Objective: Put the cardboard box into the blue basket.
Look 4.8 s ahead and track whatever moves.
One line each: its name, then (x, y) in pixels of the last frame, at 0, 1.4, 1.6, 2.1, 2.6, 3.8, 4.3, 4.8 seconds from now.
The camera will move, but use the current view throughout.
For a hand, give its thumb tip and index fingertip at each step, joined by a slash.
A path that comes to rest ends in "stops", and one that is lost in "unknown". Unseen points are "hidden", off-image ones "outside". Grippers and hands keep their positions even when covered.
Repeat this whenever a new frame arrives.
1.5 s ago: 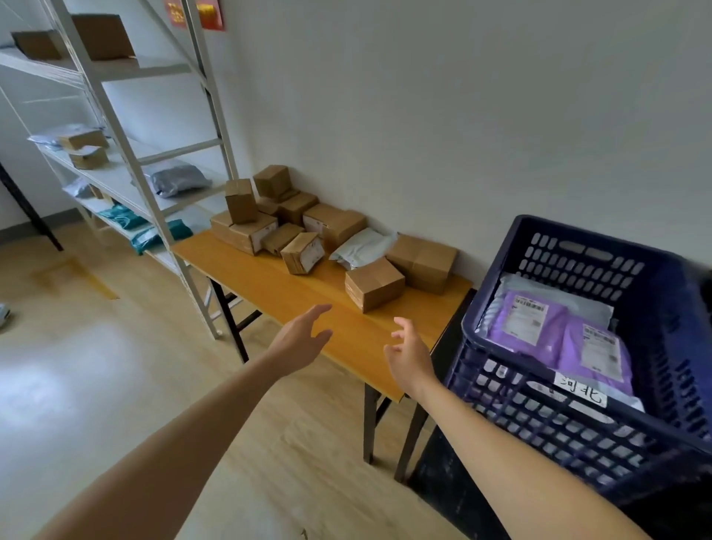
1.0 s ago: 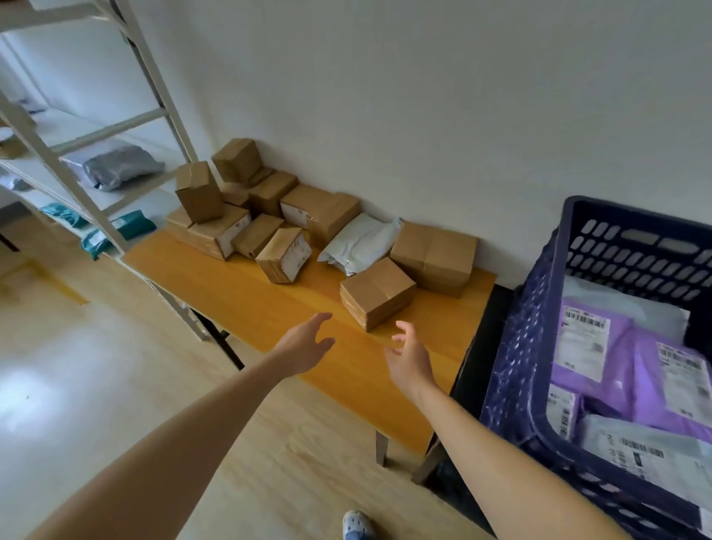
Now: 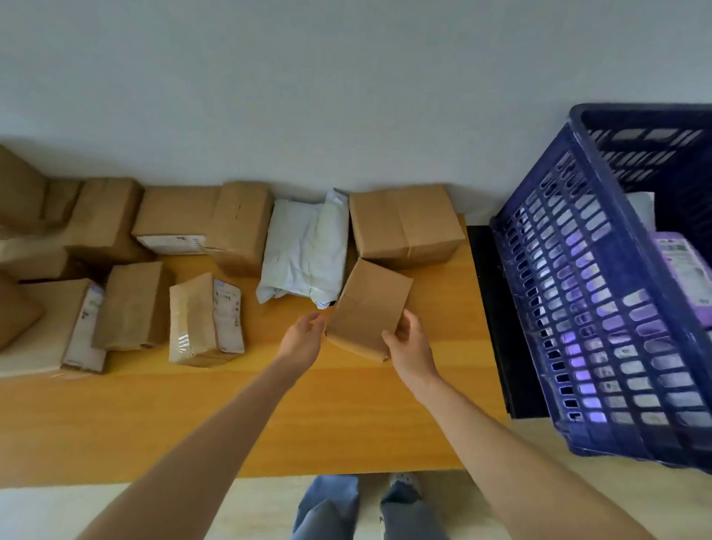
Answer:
small cardboard box: (369, 310) (407, 422) (411, 480) (322, 523) (196, 536) outside outside outside
left hand: (321, 314)/(317, 310) (388, 488)/(368, 423) outside/(382, 480) outside/(289, 487) outside/(180, 499) outside/(139, 480) outside/(420, 536) outside
right hand: (382, 328)/(399, 308) (457, 444)/(457, 408) (464, 493)/(445, 430) outside/(346, 474) outside/(267, 497) outside outside outside

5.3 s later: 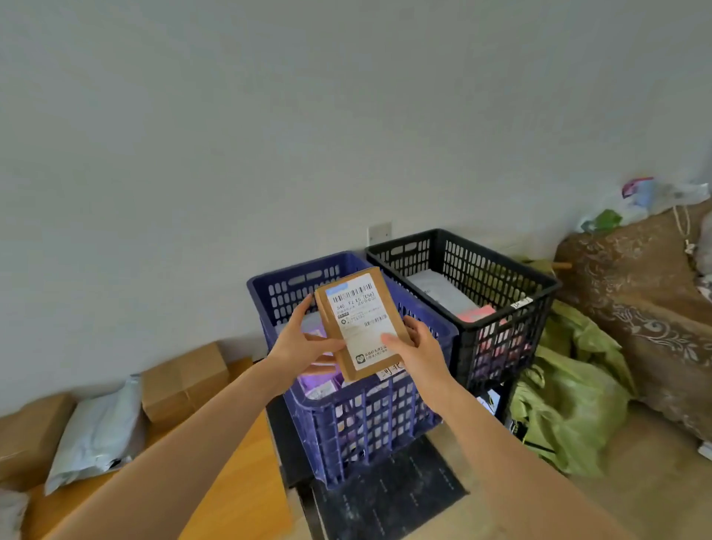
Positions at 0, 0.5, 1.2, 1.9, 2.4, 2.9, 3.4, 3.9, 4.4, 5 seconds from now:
small cardboard box: (363, 324) (356, 280) (334, 280) (337, 300) (337, 304) stops
left hand: (344, 346)/(316, 297) (338, 274)/(322, 267) (315, 291)/(307, 294) (319, 304)/(309, 298) (319, 305)/(312, 298) (320, 308)/(312, 301) (302, 288)/(294, 279) (244, 285)/(238, 271) (145, 377)/(145, 351) (126, 420)/(119, 407)
right hand: (381, 336)/(397, 317) (371, 290)/(382, 277) (348, 283)/(351, 267) (345, 294)/(355, 276) (334, 299)/(339, 285) (333, 301)/(334, 292) (316, 284)/(315, 276) (274, 274)/(271, 266) (215, 334)/(215, 320) (210, 384)/(213, 365)

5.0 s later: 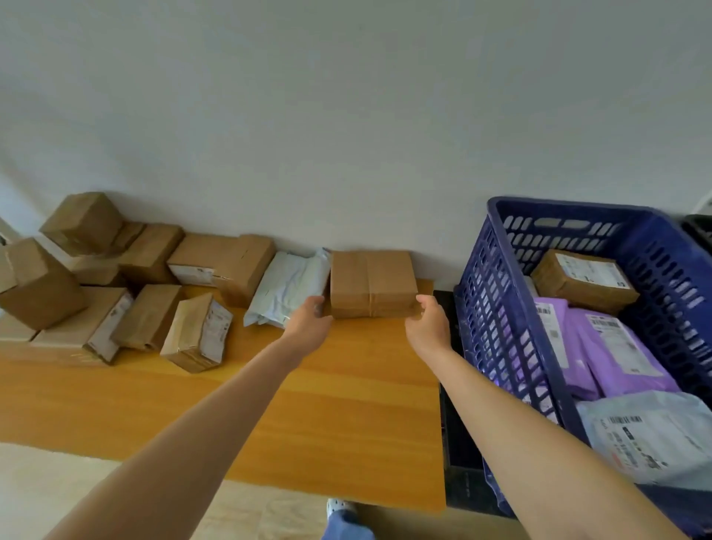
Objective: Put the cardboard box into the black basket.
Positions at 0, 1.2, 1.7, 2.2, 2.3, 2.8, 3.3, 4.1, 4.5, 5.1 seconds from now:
larger flat cardboard box: (373, 284) (377, 276) (353, 266) (280, 279) (270, 296) (252, 322) (254, 313) (218, 258) (211, 270) (180, 279)
left hand: (327, 315)/(321, 294) (339, 291)/(334, 283) (299, 243)/(303, 243) (217, 265)/(226, 267) (204, 273)/(219, 279) (175, 276)/(200, 262) (153, 285)/(185, 230) (148, 300)/(148, 251) (110, 259)/(153, 252) (100, 273)/(124, 237)
right hand: (413, 316)/(419, 292) (407, 279)/(427, 280) (365, 286)/(419, 252) (288, 319)/(349, 265) (277, 324)/(344, 275) (271, 315)/(350, 291) (297, 311)/(351, 313) (206, 280)/(288, 265) (219, 290)/(278, 253) (200, 294)/(231, 265)

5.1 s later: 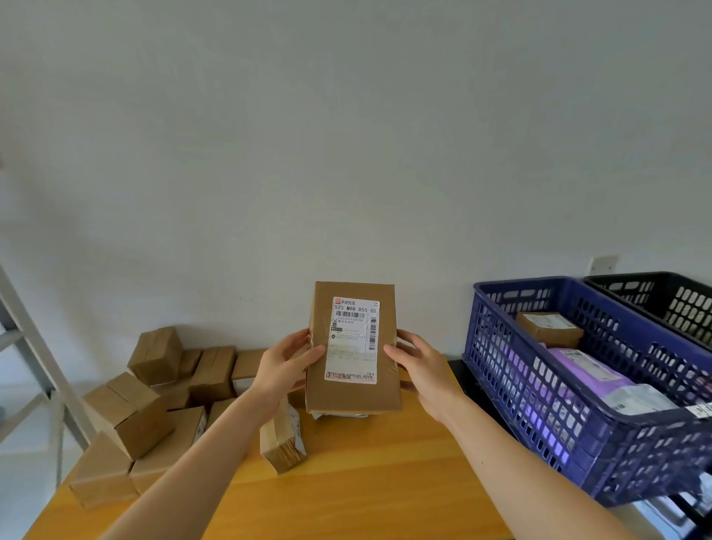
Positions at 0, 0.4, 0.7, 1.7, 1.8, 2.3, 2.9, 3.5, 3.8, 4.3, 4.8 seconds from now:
larger flat cardboard box: (354, 346) (388, 361) (443, 382) outside outside outside outside outside outside outside (710, 375)
left hand: (323, 345)/(311, 328) (355, 357)/(345, 338) (410, 371)/(402, 360) outside/(711, 431) outside outside outside outside outside outside (710, 358)/(683, 356)
right hand: (385, 346)/(388, 330) (411, 361)/(420, 340) (468, 390)/(479, 365) outside outside outside outside outside outside outside outside

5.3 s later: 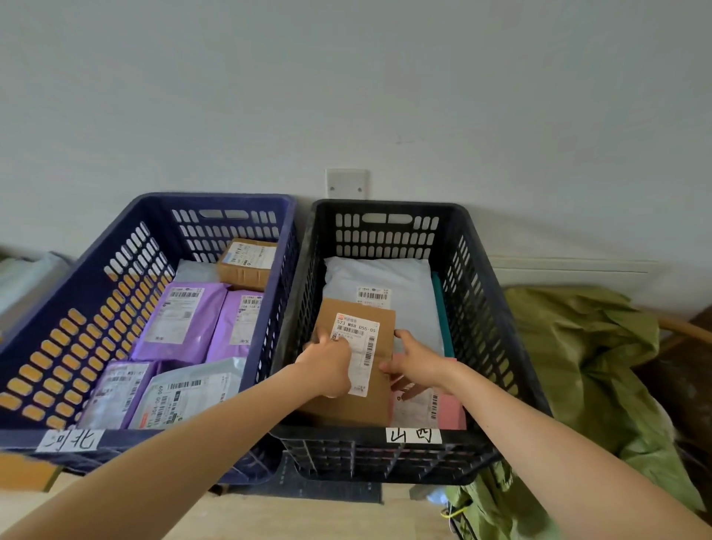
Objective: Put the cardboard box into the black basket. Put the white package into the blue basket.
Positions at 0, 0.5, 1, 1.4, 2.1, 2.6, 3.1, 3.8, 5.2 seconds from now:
larger flat cardboard box: (352, 363) (359, 368) (349, 374) (347, 377) (340, 371) (340, 371) hidden hidden hidden
white plastic mailer package: (27, 287) (27, 287) (27, 287) (27, 287) (27, 287) (27, 287) (27, 287) (27, 287) (29, 304)
left hand: (340, 378)/(336, 344) (352, 388)/(352, 328) (333, 414)/(351, 334) (332, 415)/(352, 337) (313, 338)/(315, 296) (91, 349)/(78, 291) outside outside outside
right hand: (376, 365)/(386, 332) (389, 362)/(397, 322) (375, 409)/(367, 329) (372, 411)/(366, 333) (353, 352)/(356, 294) (160, 324)/(168, 272) outside outside (4, 296)/(21, 300)

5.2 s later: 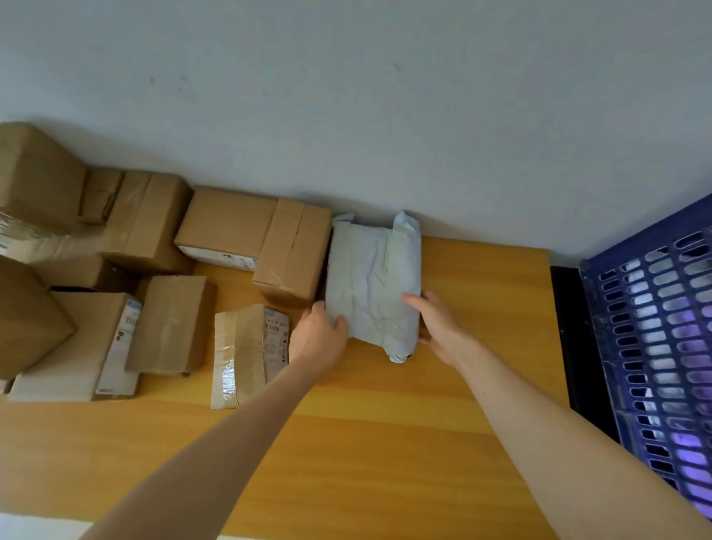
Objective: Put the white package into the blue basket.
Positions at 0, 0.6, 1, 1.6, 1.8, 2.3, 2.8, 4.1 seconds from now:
white plastic mailer package: (374, 285) (405, 303) (442, 388) outside outside outside outside outside
left hand: (339, 314)/(324, 302) (364, 343)/(355, 326) (449, 424)/(447, 376) outside outside outside outside outside
right hand: (402, 294)/(403, 293) (442, 325)/(464, 309) (466, 438)/(490, 402) outside outside unknown

